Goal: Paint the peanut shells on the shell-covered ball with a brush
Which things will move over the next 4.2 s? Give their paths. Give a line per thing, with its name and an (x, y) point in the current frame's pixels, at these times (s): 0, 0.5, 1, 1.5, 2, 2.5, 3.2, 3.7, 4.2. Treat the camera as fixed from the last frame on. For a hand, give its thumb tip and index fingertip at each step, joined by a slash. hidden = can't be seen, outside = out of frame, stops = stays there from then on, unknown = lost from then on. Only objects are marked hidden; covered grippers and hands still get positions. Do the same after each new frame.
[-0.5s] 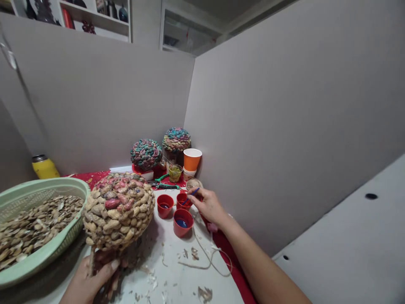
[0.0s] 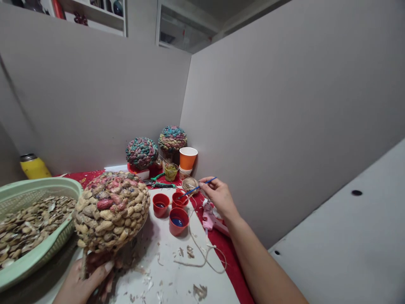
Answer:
peanut shell-covered ball: (113, 211) (114, 213) (118, 213) (120, 213) (121, 213) (116, 214) stops
blue paintbrush: (198, 187) (204, 176) (165, 187) (156, 203) (160, 212) (159, 218) (158, 232) (148, 241) (159, 229)
right hand: (197, 181)/(198, 183) (209, 170)/(210, 172) (172, 176)/(176, 182) (153, 196)/(155, 205) (159, 205)/(159, 219) (158, 212)/(155, 223) (159, 228)/(147, 235) (153, 252)/(140, 246) (169, 230)/(160, 231)

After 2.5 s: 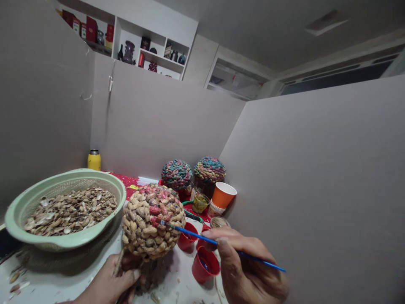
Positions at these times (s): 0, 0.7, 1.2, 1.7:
blue paintbrush: (221, 246) (218, 259) (210, 264) (223, 257)
right hand: (221, 239)/(216, 249) (213, 256)/(214, 257) (215, 278)/(200, 265) (233, 263)/(227, 259)

